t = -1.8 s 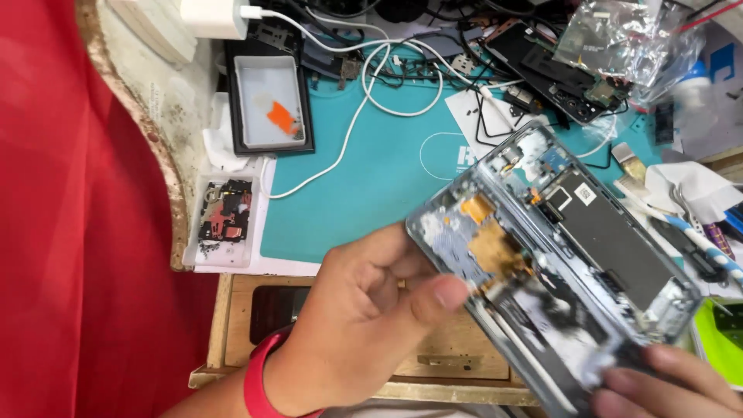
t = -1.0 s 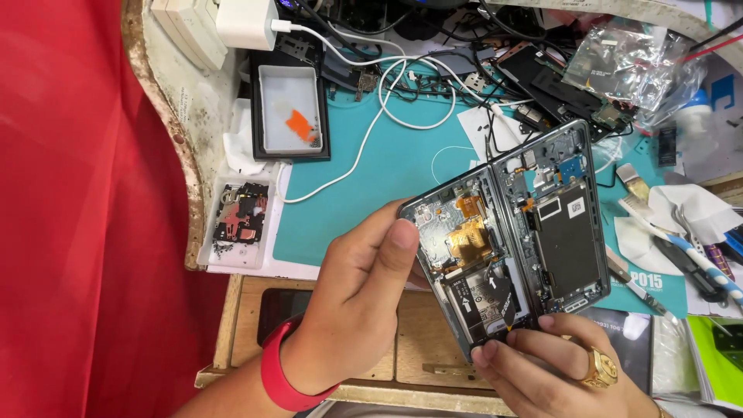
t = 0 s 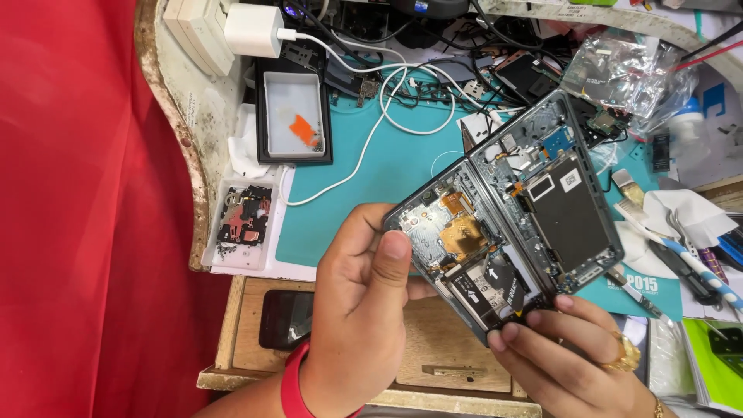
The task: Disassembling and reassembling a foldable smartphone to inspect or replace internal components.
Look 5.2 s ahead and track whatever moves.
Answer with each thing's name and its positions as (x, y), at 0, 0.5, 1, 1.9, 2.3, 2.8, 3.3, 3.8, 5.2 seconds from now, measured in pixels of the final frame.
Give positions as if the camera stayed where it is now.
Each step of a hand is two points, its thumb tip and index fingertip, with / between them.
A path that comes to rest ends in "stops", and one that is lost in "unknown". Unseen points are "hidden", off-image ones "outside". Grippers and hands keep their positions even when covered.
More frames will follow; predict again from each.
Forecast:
foldable smartphone: (505, 216) (517, 212) (576, 229) (514, 285) (512, 290) (517, 289) (512, 275) (512, 277) (491, 287)
left hand: (397, 236)/(423, 229) (414, 245)/(438, 231) (442, 239)/(477, 251) (458, 252)/(477, 205) (450, 249)/(468, 204) (452, 249)/(473, 199) (432, 221)/(447, 188) (450, 253)/(445, 181) (435, 233)/(446, 198)
right hand: (509, 345)/(491, 342) (533, 332)/(521, 326) (700, 267)/(713, 231) (594, 282)/(594, 284) (586, 289)/(598, 294) (599, 286)/(589, 270) (598, 284)/(591, 252) (595, 283)/(603, 262) (575, 278)/(591, 286)

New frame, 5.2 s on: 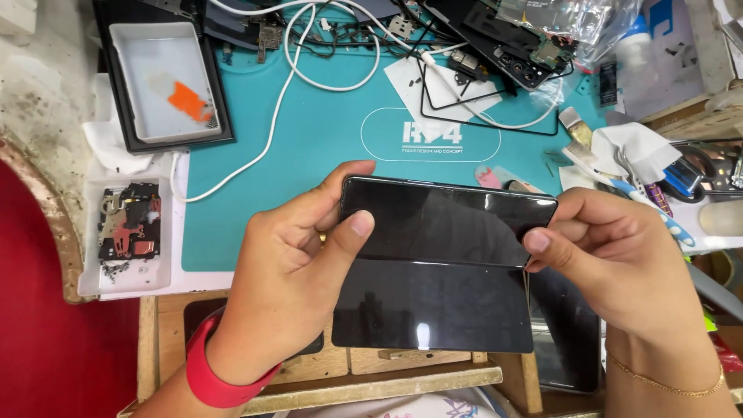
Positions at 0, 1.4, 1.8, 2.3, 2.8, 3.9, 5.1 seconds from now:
foldable smartphone: (441, 262) (449, 140) (486, 150) (511, 171) (521, 180) stops
left hand: (365, 215)/(376, 167) (321, 231)/(376, 187) (363, 246)/(407, 198) (355, 241)/(411, 216) (373, 256)/(410, 236) (369, 243)/(402, 217) (365, 252)/(407, 227)
right hand: (530, 236)/(546, 242) (536, 237)/(589, 223) (543, 233)/(527, 206) (609, 224)/(551, 191) (618, 225)/(566, 210) (602, 225)/(578, 214) (596, 240)/(579, 266)

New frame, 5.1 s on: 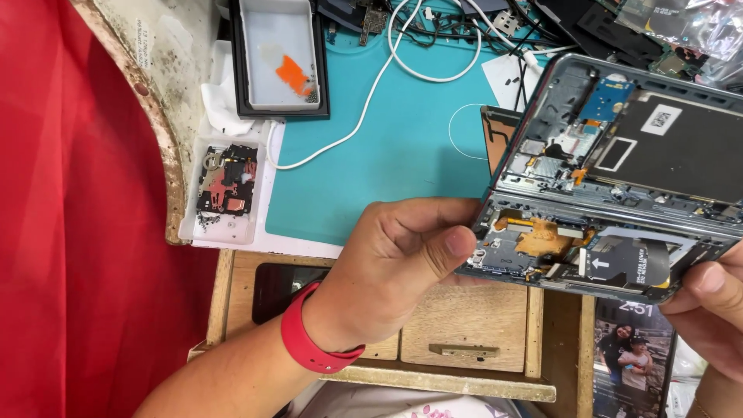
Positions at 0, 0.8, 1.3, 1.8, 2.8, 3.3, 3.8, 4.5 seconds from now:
foldable smartphone: (621, 188) (612, 183) (614, 192) (614, 193) (607, 160) (610, 202) (551, 184) (504, 265)
left hand: (467, 238)/(503, 222) (467, 236)/(501, 211) (467, 238)/(503, 219) (469, 249)/(525, 237) (454, 218)/(464, 247) (463, 276)/(537, 243) (372, 188)/(425, 103) (394, 224)/(427, 144)
right hand: (690, 271)/(662, 296) (693, 256)/(661, 211) (700, 259)/(684, 208) (700, 263)/(666, 246) (668, 235)/outside (683, 252)/(742, 255) (634, 255)/(611, 254) (527, 335)/(501, 335)

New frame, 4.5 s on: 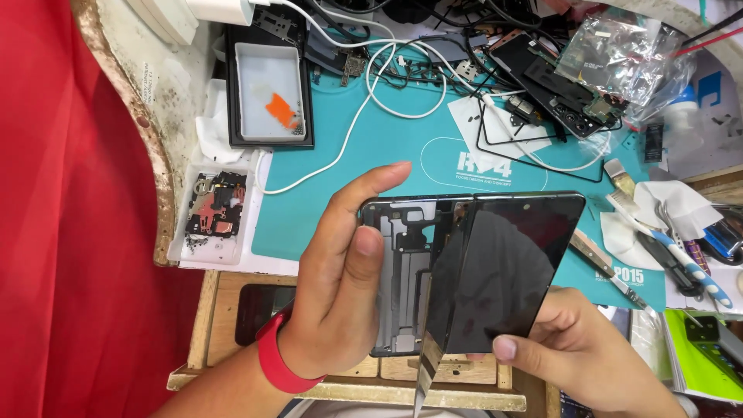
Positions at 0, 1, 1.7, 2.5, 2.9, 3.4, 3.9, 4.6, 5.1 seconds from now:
foldable smartphone: (464, 276) (456, 290) (472, 296) (478, 324) (478, 324) (473, 320) (400, 282) (411, 272) (409, 274)
left hand: (365, 237)/(395, 172) (378, 245)/(405, 198) (374, 247)/(412, 203) (430, 261)/(452, 241) (437, 262)/(459, 245) (443, 248)/(468, 241) (383, 199)/(388, 192) (395, 188)/(404, 185) (386, 185)/(396, 183)
right hand: (491, 342)/(469, 345) (484, 365)/(512, 376) (480, 371)/(449, 319) (551, 314)/(579, 310) (558, 299)/(575, 316) (601, 261)/(588, 264) outside (668, 219)/(670, 219) unknown

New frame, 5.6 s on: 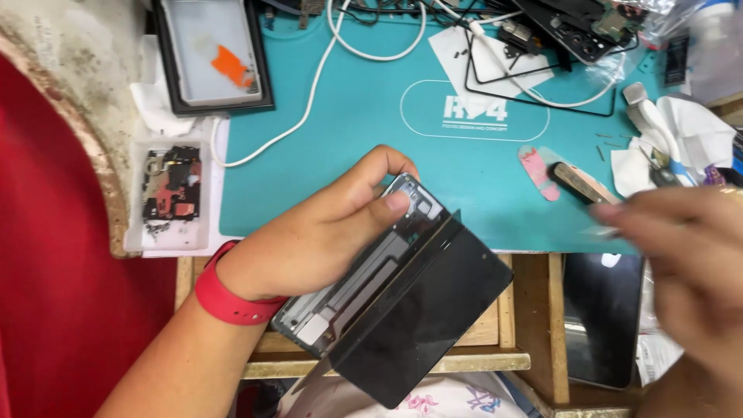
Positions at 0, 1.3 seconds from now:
curved metal tweezers: (606, 232) (514, 272)
left hand: (403, 194)/(417, 193) (410, 212)/(423, 216)
right hand: (664, 248)/(612, 218) (594, 279)/(524, 268)

